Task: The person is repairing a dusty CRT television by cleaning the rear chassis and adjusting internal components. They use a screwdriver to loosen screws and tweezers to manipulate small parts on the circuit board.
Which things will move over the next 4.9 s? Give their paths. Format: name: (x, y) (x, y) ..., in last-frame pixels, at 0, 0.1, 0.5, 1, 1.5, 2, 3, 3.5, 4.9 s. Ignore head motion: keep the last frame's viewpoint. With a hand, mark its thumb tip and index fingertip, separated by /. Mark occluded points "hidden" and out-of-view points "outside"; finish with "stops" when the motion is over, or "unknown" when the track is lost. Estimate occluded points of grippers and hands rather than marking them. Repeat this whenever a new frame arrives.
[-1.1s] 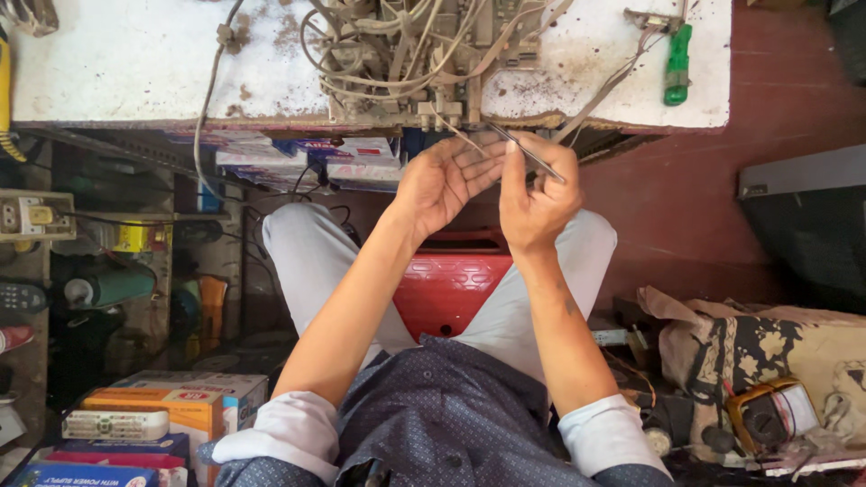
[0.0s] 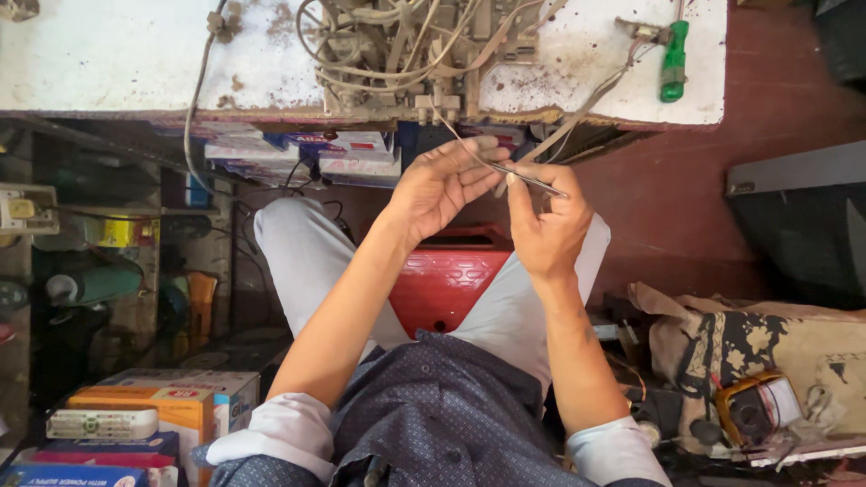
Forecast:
metal tweezers: (528, 179) (523, 181) (602, 165) (650, 160) (577, 137) (639, 153) (671, 102) (683, 118) (695, 165)
left hand: (464, 146)/(487, 145) (468, 155)/(479, 152) (258, 84)/(273, 88) outside (271, 97)/(259, 66) (351, 10)/outside (335, 15)/outside (365, 17)/outside (382, 34)/outside
right hand: (515, 176)/(523, 171) (509, 178)/(514, 171) (592, 163)/(606, 158) (637, 154)/(650, 155) (568, 134)/(582, 129) (631, 147)/(641, 145) (654, 105)/(649, 123) (665, 113)/(673, 117) (686, 158)/(681, 159)

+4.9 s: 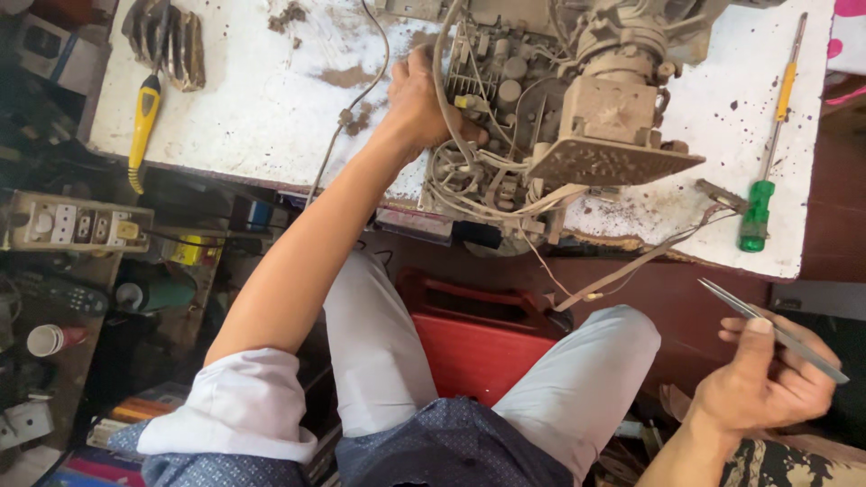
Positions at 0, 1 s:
metal tweezers: (773, 330) (742, 295)
left hand: (479, 142)/(423, 44) (496, 134)/(503, 124)
right hand: (765, 322)/(758, 320) (733, 287)/(739, 287)

